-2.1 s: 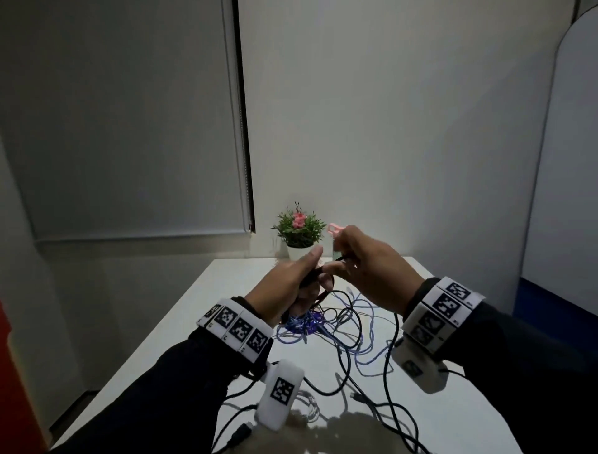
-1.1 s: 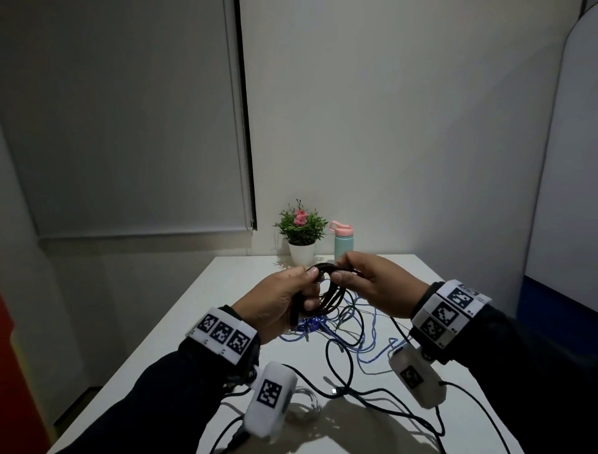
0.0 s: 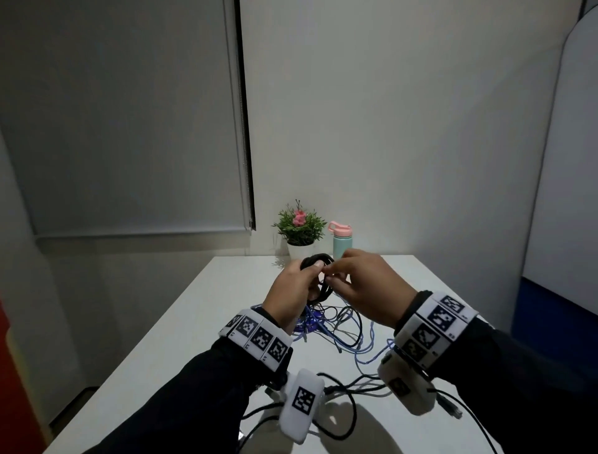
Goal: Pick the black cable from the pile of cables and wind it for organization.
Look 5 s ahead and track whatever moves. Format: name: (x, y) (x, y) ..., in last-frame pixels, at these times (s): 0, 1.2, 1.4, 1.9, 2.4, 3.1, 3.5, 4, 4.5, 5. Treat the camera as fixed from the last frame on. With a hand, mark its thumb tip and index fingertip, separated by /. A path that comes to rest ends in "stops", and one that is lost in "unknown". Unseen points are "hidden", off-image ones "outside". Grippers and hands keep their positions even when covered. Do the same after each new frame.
thin black cable: (318, 277) (320, 281) (311, 276) (294, 267) (281, 277) (266, 287) (289, 288) (311, 298) (307, 311) (314, 287)
left hand: (317, 263)/(325, 266) (319, 266)/(315, 270) (311, 262)/(307, 270) (290, 246)/(287, 259) (273, 254)/(277, 268) (268, 271)/(268, 277) (285, 264)/(289, 276) (305, 274)/(314, 292) (306, 269)/(300, 295) (317, 265)/(326, 270)
right hand: (324, 275)/(318, 270) (342, 268)/(359, 282) (350, 260)/(355, 270) (359, 247)/(369, 259) (353, 254)/(366, 264) (354, 257)/(360, 276) (334, 257)/(333, 246) (319, 278)/(314, 285) (330, 269)/(333, 275) (325, 265)/(318, 281)

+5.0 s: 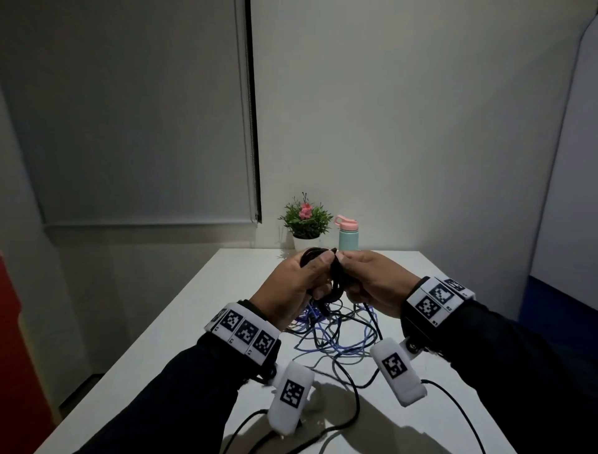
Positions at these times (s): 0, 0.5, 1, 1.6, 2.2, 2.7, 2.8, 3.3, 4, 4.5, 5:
thin black cable: (324, 275) (335, 286) (341, 291) (319, 272) (327, 291) (314, 288) (318, 289) (299, 283) (327, 289) (314, 272) (309, 267)
left hand: (329, 253)/(337, 259) (333, 258)/(342, 273) (329, 262)/(333, 290) (314, 259)/(315, 262) (317, 276)/(314, 295) (305, 272)/(306, 281) (305, 277)/(309, 283) (291, 273)/(291, 278) (328, 284)/(326, 260) (306, 266)/(312, 265) (304, 259)/(311, 258)
right hand: (336, 254)/(328, 270) (335, 252)/(336, 269) (337, 275)/(339, 279) (337, 250)/(334, 253) (331, 277)/(341, 286) (350, 243)/(353, 255) (350, 242)/(362, 251) (354, 246)/(363, 253) (333, 295)/(341, 310) (318, 286)/(331, 291) (321, 279)/(327, 271)

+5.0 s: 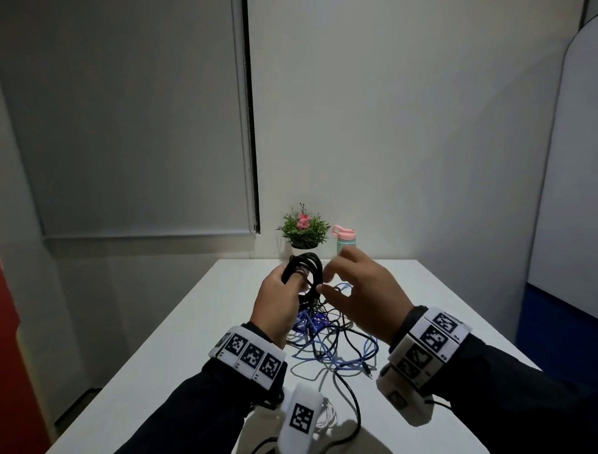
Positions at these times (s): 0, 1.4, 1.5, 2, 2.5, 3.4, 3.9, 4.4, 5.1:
thin black cable: (306, 277) (318, 288) (315, 288) (314, 303) (317, 299) (325, 293) (329, 311) (320, 297) (320, 299)
left hand: (301, 269)/(308, 268) (313, 274)/(318, 276) (314, 277)/(316, 278) (322, 280)/(319, 294) (309, 277)/(312, 291) (321, 275)/(313, 263) (321, 301)/(318, 296) (304, 288)/(318, 281) (308, 291)/(317, 287)
right hand: (318, 289)/(323, 281) (331, 269)/(342, 281) (330, 268)/(338, 273) (338, 250)/(364, 257) (345, 274)/(334, 275) (324, 261)/(322, 278) (319, 276)/(324, 289) (327, 290)/(325, 297) (323, 297)/(312, 275)

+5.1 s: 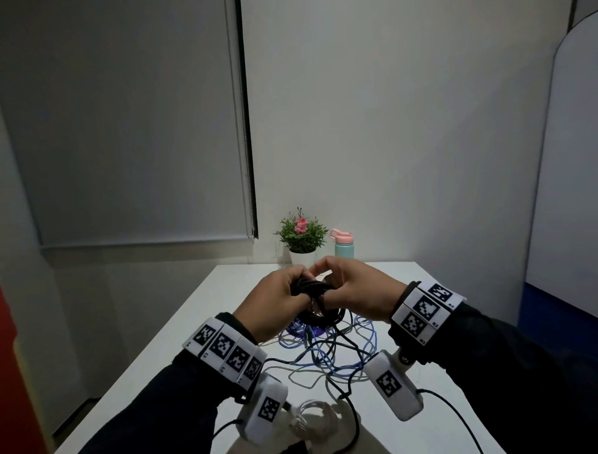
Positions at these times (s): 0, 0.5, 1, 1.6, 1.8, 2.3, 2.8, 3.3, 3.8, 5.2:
thin black cable: (317, 303) (310, 290) (317, 298) (317, 313) (326, 309) (315, 291) (306, 289) (310, 291) (313, 297) (315, 343)
left hand: (305, 295)/(314, 291) (311, 279)/(311, 284) (310, 264)/(316, 291) (306, 298)/(305, 306) (323, 311)/(316, 304) (313, 282)/(317, 277) (310, 285)/(316, 277) (313, 284)/(319, 278) (316, 288)/(320, 284) (314, 337)/(317, 324)
right hand: (320, 301)/(308, 279) (316, 282)/(316, 279) (326, 277)/(324, 284) (331, 260)/(343, 270) (332, 282)/(335, 296) (328, 264)/(326, 266) (307, 294)/(312, 283) (312, 293)/(322, 287) (314, 300)/(317, 295) (318, 324)/(320, 335)

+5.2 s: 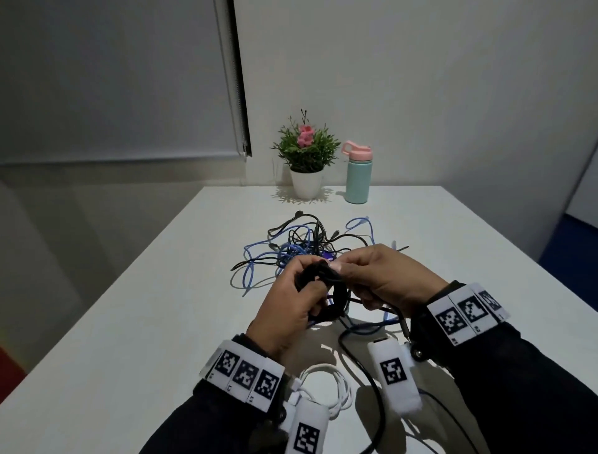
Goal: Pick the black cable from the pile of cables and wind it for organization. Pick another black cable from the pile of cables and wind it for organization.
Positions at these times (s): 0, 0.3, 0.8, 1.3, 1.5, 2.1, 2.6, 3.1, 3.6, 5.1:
thin black cable: (324, 291) (323, 258) (332, 212) (347, 221) (347, 212) (352, 214) (349, 207) (340, 212) (339, 211) (309, 396)
thick black HDMI cable: (377, 398) (377, 398) (377, 398) (377, 398) (377, 398) (377, 398) (377, 398) (377, 398) (377, 398) (370, 377)
left hand: (324, 284)/(327, 266) (320, 252)/(328, 241) (333, 208)/(334, 200) (344, 222)/(349, 211) (338, 214)/(348, 202) (335, 206)/(351, 201) (340, 205)/(345, 193) (329, 211)/(331, 203) (330, 206)/(325, 182) (310, 281)/(294, 256)
right hand: (330, 266)/(331, 280) (325, 249)/(327, 253) (339, 227)/(332, 216) (348, 236)/(357, 243) (367, 210)/(363, 230) (352, 217)/(338, 222) (346, 228)/(334, 213) (349, 220)/(349, 190) (334, 227)/(337, 199) (345, 234)/(349, 249)

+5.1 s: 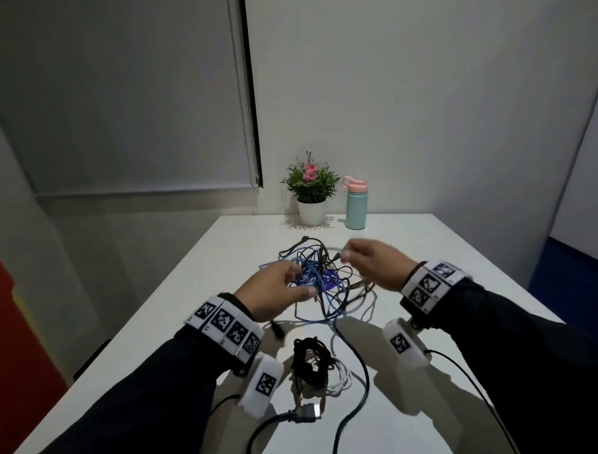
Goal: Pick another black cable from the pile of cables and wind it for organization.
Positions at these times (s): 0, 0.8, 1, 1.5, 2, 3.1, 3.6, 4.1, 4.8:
thick black HDMI cable: (365, 374) (394, 211) (417, 262) (417, 285) (354, 262) (341, 264) (341, 269) (378, 278) (357, 258)
left hand: (315, 290)/(302, 272) (325, 200)/(306, 223) (313, 134)/(317, 166) (361, 234)/(340, 294) (335, 208)/(332, 181) (340, 198)/(319, 272) (330, 217)/(329, 246) (358, 215)/(356, 254) (334, 214)/(354, 229)
right hand: (341, 254)/(345, 266) (410, 128)/(405, 145) (381, 188)/(379, 203) (351, 232)/(357, 233) (355, 294)/(330, 271) (354, 233)/(334, 213) (363, 236)/(361, 241) (384, 179)/(381, 191) (332, 252)/(345, 225)

